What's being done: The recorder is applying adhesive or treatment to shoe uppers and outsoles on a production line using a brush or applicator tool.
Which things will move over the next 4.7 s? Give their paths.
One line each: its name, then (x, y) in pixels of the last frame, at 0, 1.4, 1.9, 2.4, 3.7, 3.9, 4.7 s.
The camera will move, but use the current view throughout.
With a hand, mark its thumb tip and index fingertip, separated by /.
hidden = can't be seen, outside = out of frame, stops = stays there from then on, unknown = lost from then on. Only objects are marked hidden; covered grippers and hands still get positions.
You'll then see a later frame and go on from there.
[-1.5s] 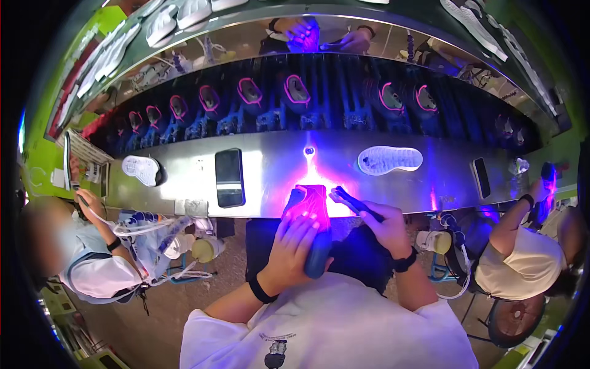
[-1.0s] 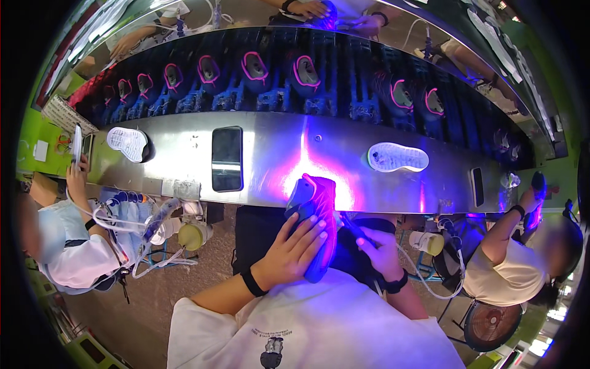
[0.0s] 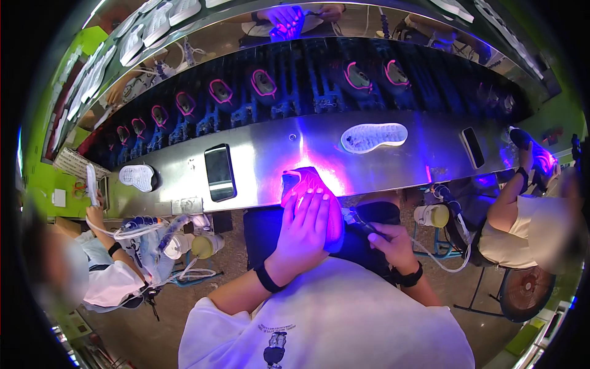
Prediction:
black adhesive applicator brush: (363, 224) (389, 188) (391, 174) (386, 158) (387, 192) (395, 199) (422, 183)
dark shoe upper with pink trim: (313, 205) (336, 166) (332, 153) (334, 167) (339, 175) (339, 172) (362, 187)
left hand: (332, 231)/(326, 197) (364, 185)/(340, 145) (356, 168)/(336, 130) (329, 206)/(318, 147) (342, 185)/(335, 165) (343, 180)/(333, 159) (342, 167)/(359, 172)
right hand: (368, 236)/(364, 224) (392, 204)/(391, 190) (393, 188)/(394, 171) (391, 170)/(387, 156) (395, 202)/(389, 187) (404, 210)/(398, 198) (431, 195)/(429, 178)

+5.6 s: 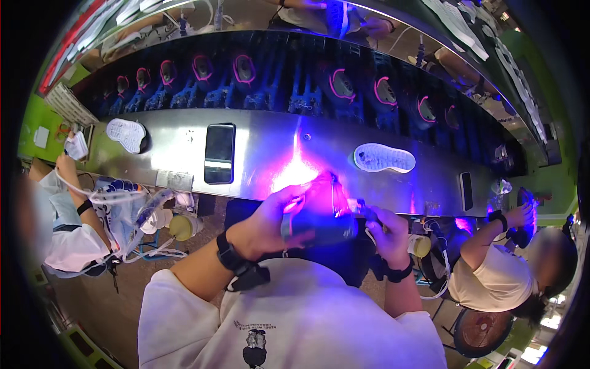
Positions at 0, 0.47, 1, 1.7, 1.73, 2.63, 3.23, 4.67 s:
black adhesive applicator brush: (367, 213) (354, 214) (401, 206) (398, 194) (396, 191) (408, 167) (410, 164) (396, 171)
dark shoe upper with pink trim: (319, 212) (326, 154) (285, 87) (327, 91) (320, 90) (277, 70) stops
dark shoe upper with pink trim: (385, 92) (385, 92) (385, 92) (385, 92) (385, 92) (385, 92) (385, 92) (340, 85)
left hand: (302, 187)/(327, 199) (321, 161)/(318, 119) (289, 64)/(284, 54) (328, 64)/(315, 56) (325, 62)/(312, 53) (280, 158)/(287, 157) (285, 158)/(290, 160) (350, 70)/(339, 61)
right hand: (366, 220)/(367, 203) (356, 227)/(359, 208) (397, 224)/(398, 215) (394, 209)/(396, 196) (394, 207)/(397, 194) (403, 181)/(405, 172) (405, 179)/(407, 173) (393, 186)/(395, 178)

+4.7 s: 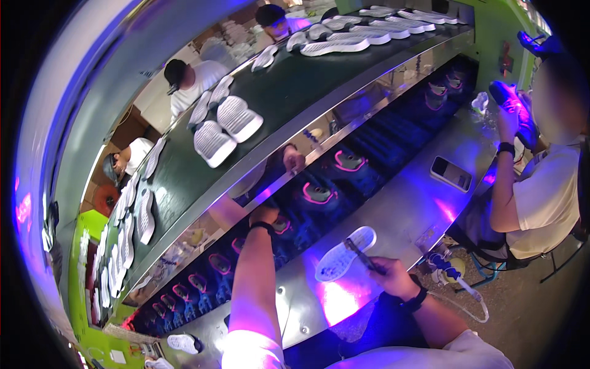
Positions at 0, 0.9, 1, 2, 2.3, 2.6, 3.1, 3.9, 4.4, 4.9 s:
black adhesive applicator brush: (362, 257) (348, 300) (343, 302) (356, 314) (369, 324) (375, 324) (393, 310) (363, 273) (359, 287) (382, 304)
dark shoe upper with pink trim: (279, 224) (292, 340) (295, 341) (313, 336) (313, 336) (316, 333) (329, 313) (312, 288) (326, 322) (333, 323)
left hand: (277, 204)/(267, 203) (326, 347)/(292, 330) (330, 350)/(296, 334) (327, 354)/(322, 340) (336, 351)/(324, 335) (349, 342)/(327, 323) (358, 313)/(326, 294) (325, 314)/(296, 279) (346, 350)/(329, 305) (340, 333)/(335, 306)
right hand: (369, 272)/(367, 263) (355, 307)/(350, 295) (353, 308)/(349, 297) (361, 320)/(358, 311) (378, 333)/(372, 324) (383, 332)/(377, 323) (398, 324)/(395, 314) (369, 282)/(364, 272) (370, 296)/(360, 283) (387, 313)/(379, 304)

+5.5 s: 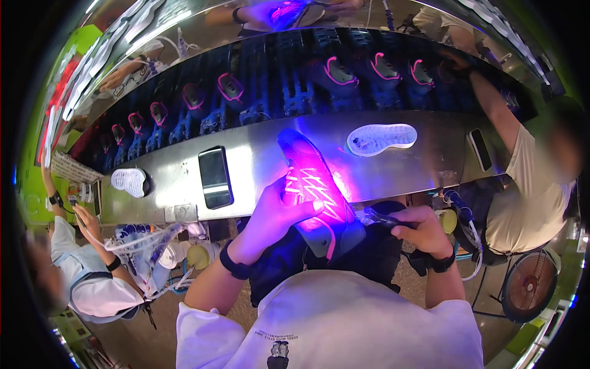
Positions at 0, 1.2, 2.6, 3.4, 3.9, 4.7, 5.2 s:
black adhesive applicator brush: (384, 220) (411, 187) (389, 187) (379, 183) (412, 149) (407, 151) (410, 154)
dark shoe upper with pink trim: (318, 194) (340, 193) (314, 177) (316, 197) (273, 121) (295, 89) hidden
left hand: (318, 206)/(311, 176) (314, 176)/(341, 180) (296, 154)/(323, 151) (319, 193)/(358, 195) (281, 95)/(281, 100) (313, 68)/(301, 77) (331, 56)/(314, 51)
right hand: (391, 231)/(386, 218) (419, 201)/(418, 178) (391, 198)/(393, 184) (394, 191)/(392, 172) (411, 168)/(408, 155) stops

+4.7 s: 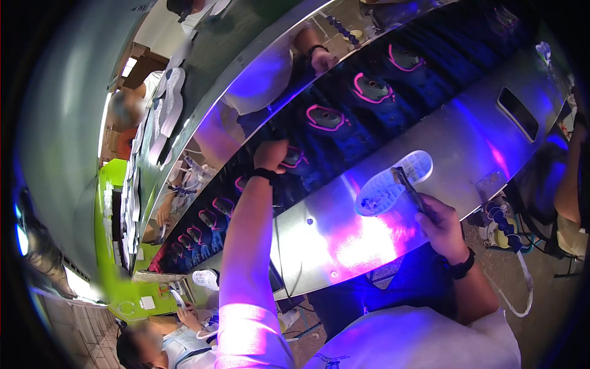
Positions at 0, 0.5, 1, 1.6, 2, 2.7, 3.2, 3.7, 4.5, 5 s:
black adhesive applicator brush: (411, 192) (415, 196) (418, 190) (379, 248) (378, 256) (398, 279) (411, 288) (433, 285) (406, 228) (408, 248)
dark shoe upper with pink trim: (291, 159) hidden hidden (240, 198) stops
dark shoe upper with pink trim: (326, 119) (326, 119) (312, 182) (315, 306) (334, 297) (337, 296) (343, 298) (360, 284) (343, 241) (357, 291)
left hand: (285, 141)/(283, 154) (294, 117)/(279, 120) (284, 179)/(287, 162) (351, 309)/(314, 290) (353, 318)/(342, 305) (352, 316)/(348, 303) (373, 311)/(357, 292) (394, 285)/(361, 262) (351, 267)/(321, 225) (373, 318)/(356, 261)
right hand: (417, 217)/(415, 196) (418, 218)/(417, 197) (418, 217)/(415, 199) (387, 261)/(384, 246) (384, 268)/(383, 255) (404, 288)/(401, 276) (417, 298)/(412, 286) (431, 301)/(428, 291) (412, 243)/(407, 229) (417, 262)/(408, 243)

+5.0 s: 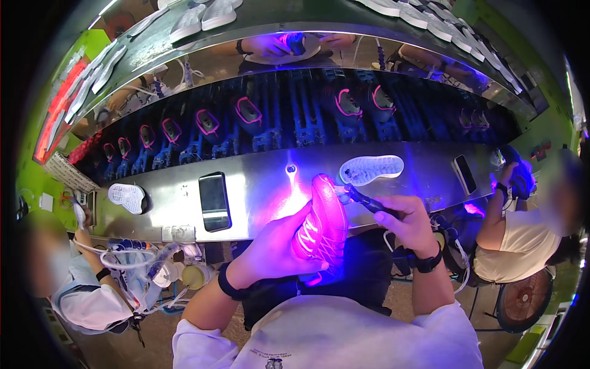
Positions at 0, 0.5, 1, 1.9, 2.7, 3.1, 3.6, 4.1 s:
black adhesive applicator brush: (370, 203) (367, 226) (379, 232) (394, 224) (393, 221) (373, 230) (421, 169) (400, 179)
dark shoe upper with pink trim: (323, 226) (340, 237) (348, 213) (327, 233) (357, 228) (347, 179) (281, 112) (324, 111)
left hand: (323, 267)/(322, 203) (332, 247)/(329, 222) (337, 224)/(330, 205) (306, 216)/(320, 215) (332, 215)/(357, 217) (334, 196)/(328, 160) (288, 101)/(277, 104) (326, 99)/(317, 103)
right hand: (376, 216)/(370, 200) (372, 239)/(368, 226) (386, 240)/(381, 230) (405, 236)/(401, 218) (393, 229)/(390, 214) (377, 243)/(377, 226) (422, 187)/(419, 176) (401, 195)/(403, 181)

